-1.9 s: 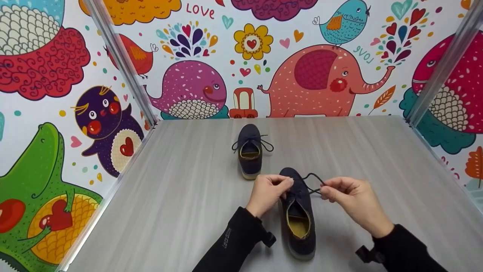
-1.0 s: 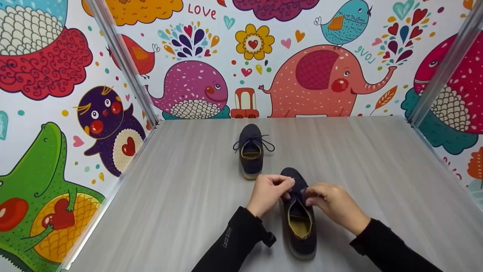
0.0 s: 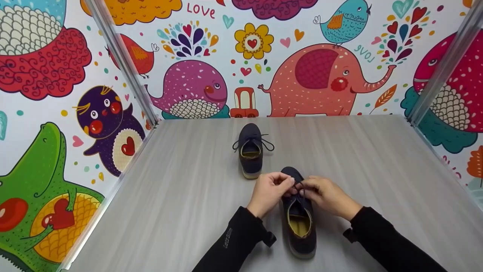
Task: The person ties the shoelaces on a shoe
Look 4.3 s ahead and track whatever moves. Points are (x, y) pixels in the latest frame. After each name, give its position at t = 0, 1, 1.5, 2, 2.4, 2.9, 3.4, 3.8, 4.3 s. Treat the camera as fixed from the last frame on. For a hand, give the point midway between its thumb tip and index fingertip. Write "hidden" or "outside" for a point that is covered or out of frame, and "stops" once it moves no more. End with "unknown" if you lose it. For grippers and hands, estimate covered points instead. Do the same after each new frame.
left hand: (295, 184) (295, 186) (295, 186) (299, 185) (293, 184) (296, 178) (260, 179) (277, 185) (267, 191)
right hand: (299, 195) (349, 199) (319, 198) (303, 201) (310, 200) (311, 201) (311, 197) (319, 190) (337, 188)

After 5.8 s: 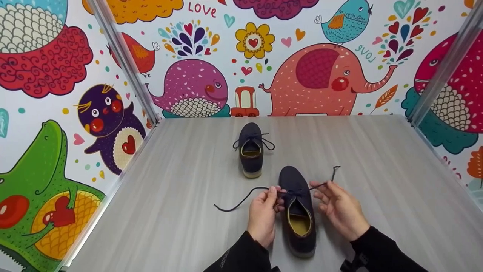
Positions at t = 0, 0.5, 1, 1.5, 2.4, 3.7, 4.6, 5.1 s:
left hand: (277, 191) (269, 194) (267, 195) (266, 195) (268, 194) (266, 192) (267, 191) (271, 201)
right hand: (323, 186) (331, 190) (334, 193) stops

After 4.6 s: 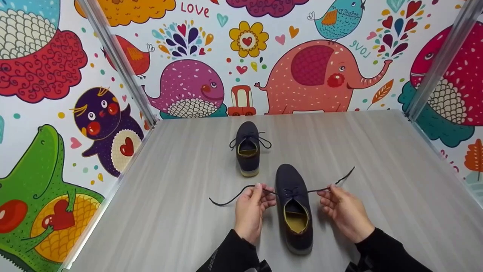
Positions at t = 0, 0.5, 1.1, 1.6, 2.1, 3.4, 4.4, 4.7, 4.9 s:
left hand: (263, 189) (267, 200) (263, 199) (255, 202) (266, 193) (284, 182) (287, 185) (291, 190) (293, 191)
right hand: (329, 190) (328, 191) (313, 193) (312, 195) (311, 197) (309, 200) (315, 163) (284, 157) (277, 163)

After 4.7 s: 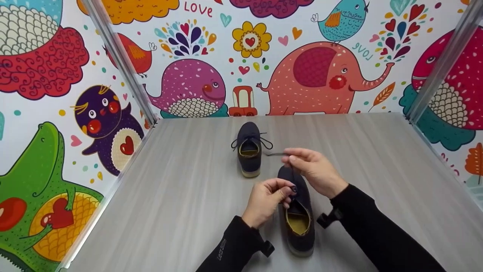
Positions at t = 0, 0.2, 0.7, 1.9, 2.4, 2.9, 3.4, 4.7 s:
left hand: (293, 191) (295, 193) (293, 188) (274, 198) (265, 189) (269, 188) (328, 213) (300, 189)
right hand: (287, 158) (280, 164) (300, 178) (302, 190) (302, 189) (304, 187) (306, 186) (311, 204)

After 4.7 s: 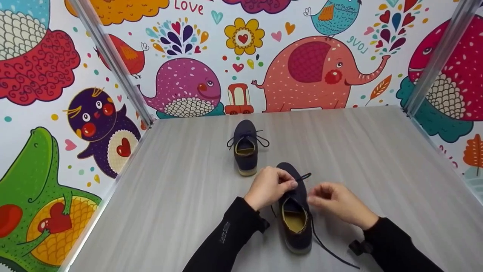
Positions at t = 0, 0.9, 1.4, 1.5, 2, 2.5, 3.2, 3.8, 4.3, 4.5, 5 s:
left hand: (296, 187) (294, 184) (289, 183) (287, 184) (283, 184) (283, 185) (283, 185) stops
right hand: (307, 201) (303, 206) (308, 200) (308, 200) (314, 203) (312, 194) (309, 183) (296, 192) (292, 192) (291, 191) (295, 188)

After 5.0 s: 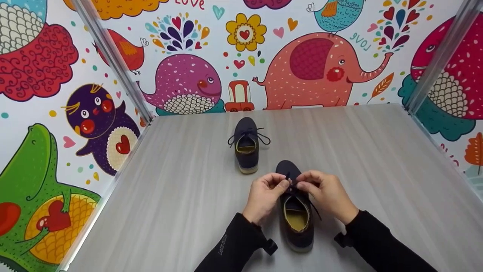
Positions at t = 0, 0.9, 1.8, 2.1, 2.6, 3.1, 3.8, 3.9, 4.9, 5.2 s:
left hand: (289, 184) (291, 185) (294, 186) (290, 181) (279, 178) (285, 190) (274, 188) (273, 188) (263, 190) (265, 192)
right hand: (297, 187) (302, 177) (300, 182) (301, 183) (301, 183) (302, 183) (314, 189) (315, 189) (320, 189) (318, 193)

